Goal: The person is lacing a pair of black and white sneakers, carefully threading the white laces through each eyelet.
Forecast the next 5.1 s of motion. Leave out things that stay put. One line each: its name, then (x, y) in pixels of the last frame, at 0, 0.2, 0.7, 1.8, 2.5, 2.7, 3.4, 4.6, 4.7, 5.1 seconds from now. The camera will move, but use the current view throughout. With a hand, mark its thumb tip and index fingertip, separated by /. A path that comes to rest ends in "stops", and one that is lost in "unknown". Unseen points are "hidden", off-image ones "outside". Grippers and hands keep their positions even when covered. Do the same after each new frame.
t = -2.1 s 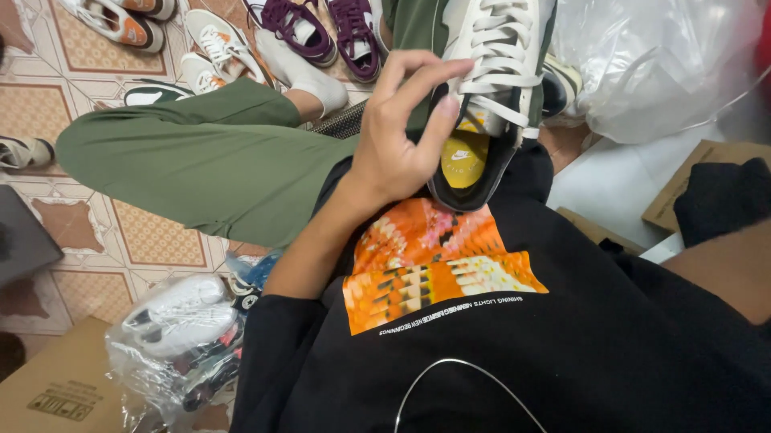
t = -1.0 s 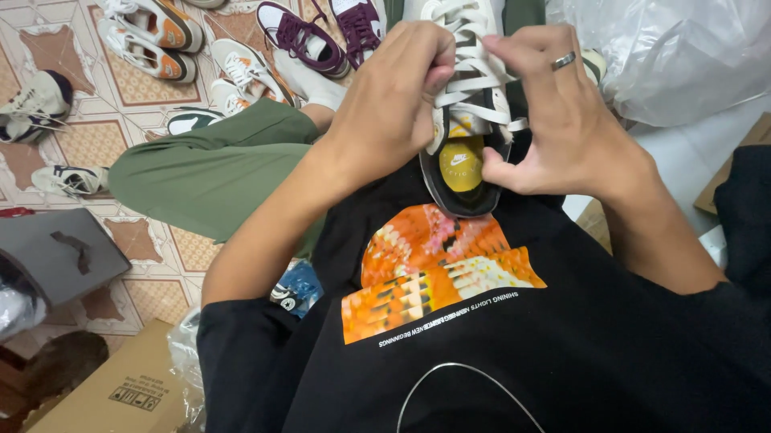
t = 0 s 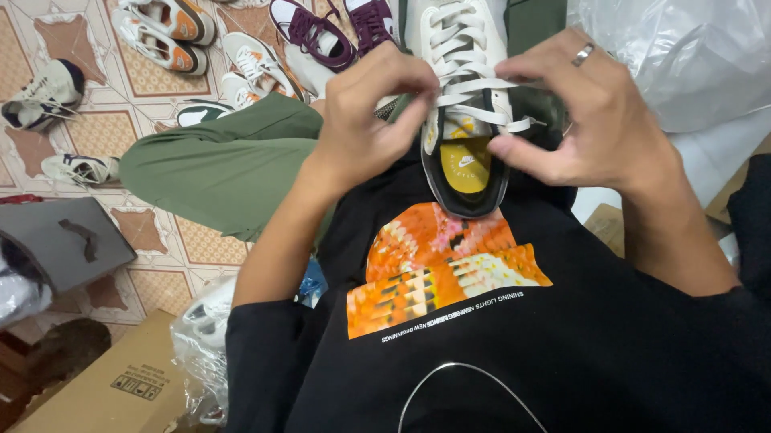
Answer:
white and black sneaker with yellow insole: (464, 99) (467, 99) (496, 104) (493, 101) (486, 95) (485, 94) (475, 93) (480, 88) (475, 93) (475, 96)
white shoelace: (475, 87) (478, 91) (511, 92) (505, 97) (511, 93) (511, 90) (497, 99) (523, 94) (550, 80) (460, 94)
left hand: (427, 100)/(434, 87) (443, 105)/(443, 112) (474, 74)/(480, 54) (448, 132)/(449, 83) (436, 129)/(438, 88) (439, 130)/(436, 88) (424, 129)/(420, 90) (485, 106)/(473, 113) (472, 117)/(451, 132) (362, 105)/(337, 77)
right hand: (498, 137)/(504, 72) (519, 104)/(520, 87) (539, 121)/(546, 118) (577, 112)/(588, 128) (597, 106)/(598, 121) (568, 102)/(581, 61) (597, 89)/(572, 100) unknown

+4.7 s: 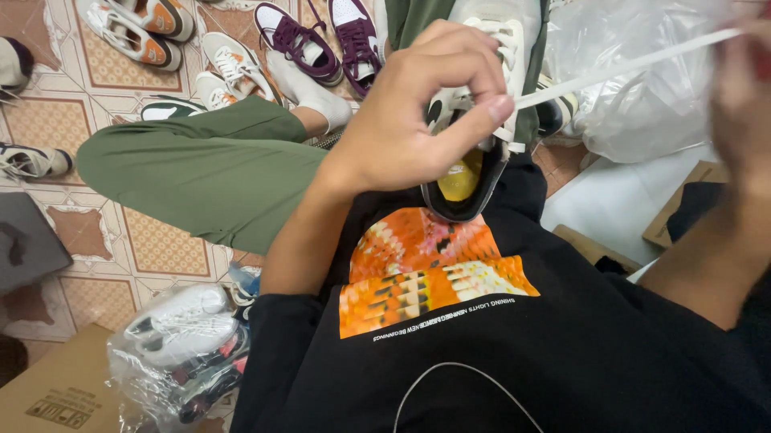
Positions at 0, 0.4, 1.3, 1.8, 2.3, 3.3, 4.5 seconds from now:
white shoelace: (548, 94) (472, 96) (489, 114) (491, 111) (493, 103) (486, 103) (465, 144)
left hand: (501, 108)/(480, 120) (380, 95)/(362, 63) (485, 134)/(482, 115) (489, 124)/(491, 106) (490, 121)/(489, 109) (477, 120)/(472, 114) (269, 361)/(260, 375)
right hand: (704, 39)/(705, 34) (530, 92)/(546, 89) (506, 93)/(522, 105) (503, 93)/(516, 100) (509, 94)/(521, 104) (489, 146)/(509, 91) (507, 137)/(518, 96)

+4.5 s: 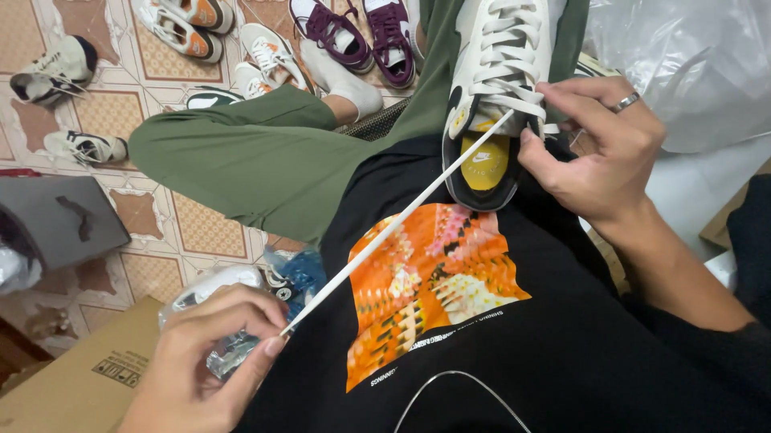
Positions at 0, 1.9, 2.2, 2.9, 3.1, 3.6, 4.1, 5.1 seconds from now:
white and black sneaker with yellow insole: (496, 90) (481, 84) (487, 87) (485, 85) (484, 87) (480, 84) (484, 84) (479, 76)
white shoelace: (482, 138) (558, 103) (551, 93) (536, 73) (528, 69) (529, 84) (518, 82) (547, 105)
left hand: (278, 350)/(269, 363) (499, 160)/(475, 123) (509, 161)/(491, 122) (507, 163)/(493, 120) (506, 162)/(493, 118) (499, 152)/(492, 106) (486, 150)/(484, 105) (458, 144)/(454, 102)
right hand: (529, 131)/(542, 86) outside unknown

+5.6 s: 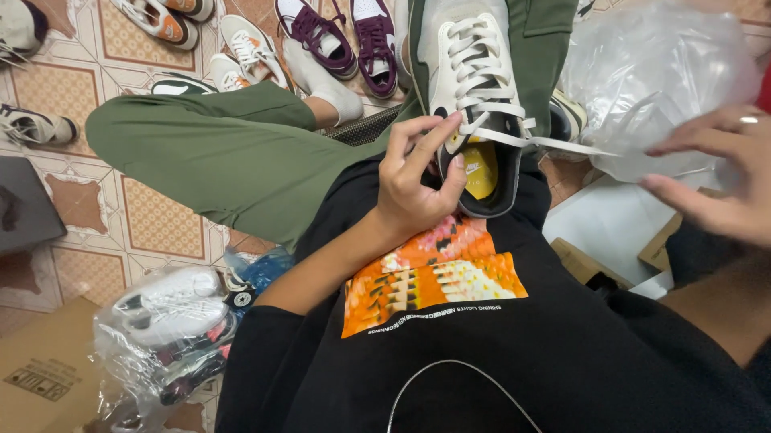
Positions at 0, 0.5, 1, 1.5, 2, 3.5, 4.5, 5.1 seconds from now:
white and black sneaker with yellow insole: (477, 99) (482, 99) (477, 94) (465, 93) stops
white shoelace: (496, 118) (500, 102) (498, 107) (489, 109) (492, 104) (481, 93) (478, 90) (473, 88)
left hand: (457, 157)/(457, 116) (476, 161)/(474, 118) (468, 161)/(465, 118) (460, 162)/(454, 117) (457, 162)/(451, 117) (455, 159)/(452, 115) (454, 154)/(449, 116) (448, 154)/(447, 127)
right hand: (654, 183)/(667, 155) (524, 125)/(521, 130) (579, 180)/(562, 160) (597, 189)/(539, 164) (643, 148)/(543, 158) (487, 140)/(475, 135) (477, 127)/(481, 132) (473, 131)/(472, 129)

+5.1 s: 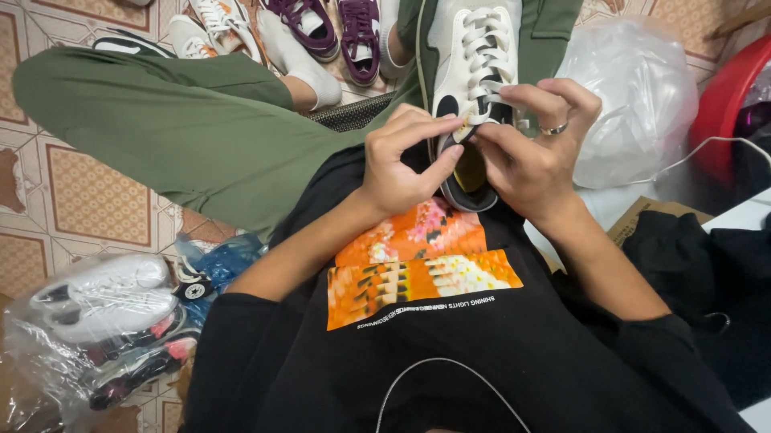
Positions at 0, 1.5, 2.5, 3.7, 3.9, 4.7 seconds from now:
white and black sneaker with yellow insole: (472, 94) (476, 94) (517, 109) (521, 116) (520, 116) (515, 114)
white shoelace: (485, 87) (456, 119) (517, 120) (529, 105) (528, 105) (523, 103)
left hand: (453, 151)/(458, 123) (321, 121)/(314, 121) (405, 107)/(407, 82) (527, 64)/(523, 61) (518, 60)/(515, 61) (513, 59)/(513, 65)
right hand: (478, 130)/(480, 128) (467, 133)/(478, 130) (536, 150)/(571, 107) (560, 73)/(562, 68) (563, 73)/(564, 71) (553, 57)/(567, 59)

